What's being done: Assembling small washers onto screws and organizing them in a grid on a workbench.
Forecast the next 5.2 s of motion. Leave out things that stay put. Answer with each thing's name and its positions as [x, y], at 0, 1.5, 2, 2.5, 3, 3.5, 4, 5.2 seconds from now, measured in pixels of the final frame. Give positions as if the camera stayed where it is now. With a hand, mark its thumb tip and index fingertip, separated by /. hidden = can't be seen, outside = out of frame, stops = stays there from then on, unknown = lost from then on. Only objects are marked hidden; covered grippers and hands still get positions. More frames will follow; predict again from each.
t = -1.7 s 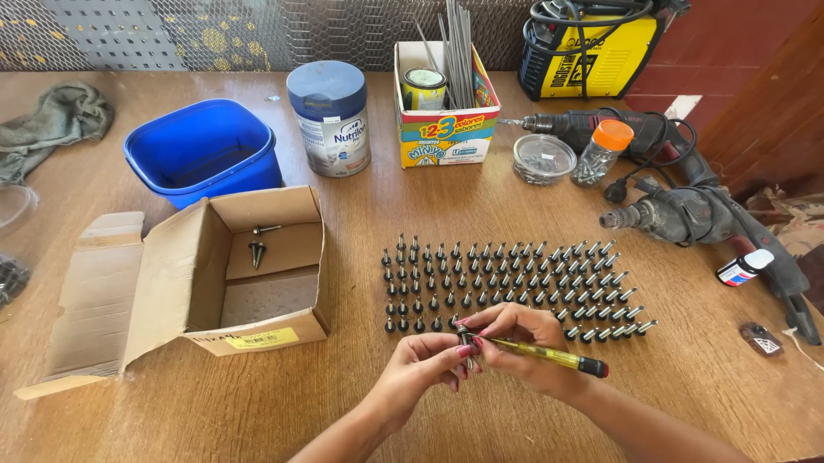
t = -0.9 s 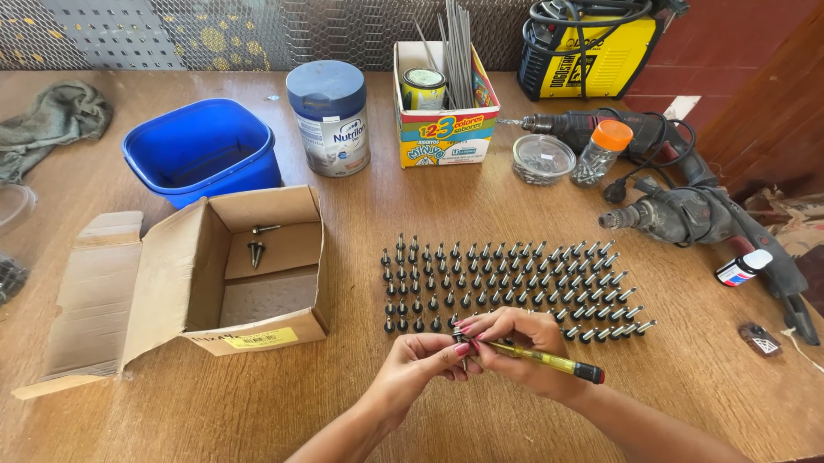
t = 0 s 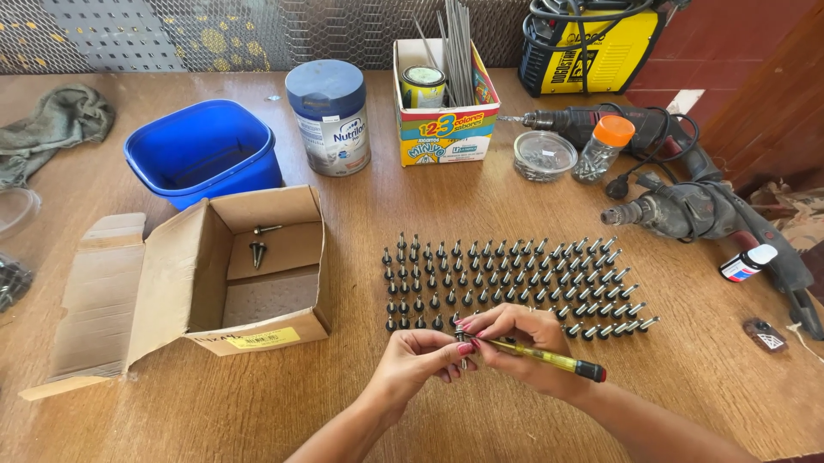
yellow screwdriver with black and red cap: [543, 356] [548, 361] [546, 364] [549, 360] [551, 359] [553, 345] [532, 373] [515, 411]
metal screw with black washer: [461, 346] [462, 342] [461, 344] [463, 343] [463, 343] [451, 321] [462, 333] [275, 249]
left hand: [470, 349]/[472, 355] [466, 346]/[483, 355] [474, 349]/[473, 361] [467, 347]/[475, 353] [464, 343]/[482, 358] [455, 336]/[465, 324] [465, 346]/[473, 322] [278, 257]/[267, 250]
right hand: [477, 346]/[484, 345] [479, 347]/[490, 344] [478, 349]/[488, 344] [480, 345]/[490, 344] [480, 346]/[490, 342] [498, 320]/[482, 311] [472, 350]/[458, 343] [464, 389]/[458, 376]

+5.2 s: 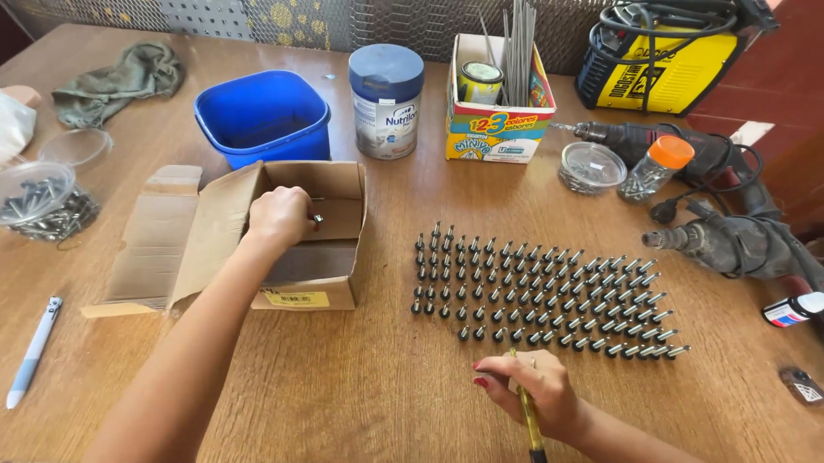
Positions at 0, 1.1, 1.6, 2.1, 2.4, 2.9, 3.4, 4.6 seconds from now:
yellow screwdriver with black and red cap: [529, 412] [569, 387] [554, 362] [561, 368] [565, 364] [568, 364] [565, 367] [557, 375]
metal screw with black washer: [463, 332] [462, 332] [500, 314] [480, 325] [476, 324] [479, 335] stops
left hand: [316, 228]/[307, 220] [462, 337]/[462, 334] [494, 322]/[495, 317] [480, 328]/[490, 333] [475, 322]/[484, 333] [484, 333]/[494, 343] [484, 333]/[492, 343] [485, 339]/[486, 345]
right hand: [480, 382]/[477, 368] [536, 338]/[522, 326] [513, 323]/[506, 305] [511, 326]/[498, 312] [508, 335]/[510, 323] [504, 343]/[514, 342] [499, 344]/[509, 343] [493, 343]/[502, 344]

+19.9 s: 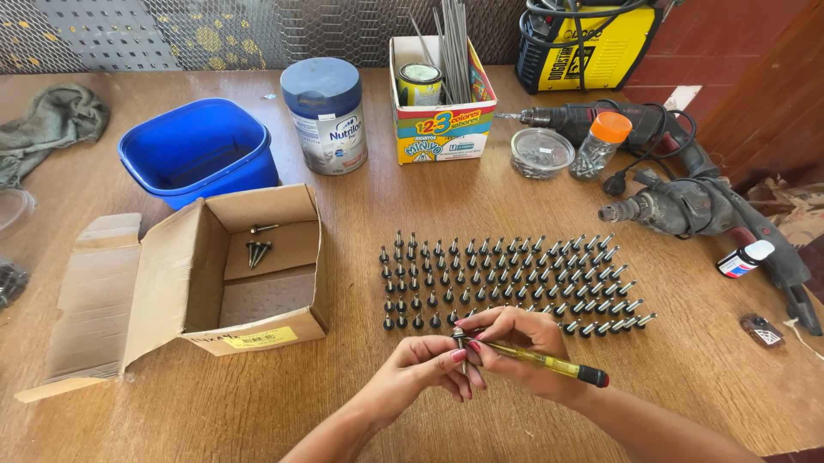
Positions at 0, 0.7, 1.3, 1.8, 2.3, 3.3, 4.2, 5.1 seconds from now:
left hand: [461, 353]/[480, 367] [468, 356]/[470, 363] [464, 352]/[478, 364] [464, 349]/[475, 361] [466, 353]/[473, 360] [469, 360]/[462, 354] [463, 351]/[476, 361] [465, 352]/[469, 358]

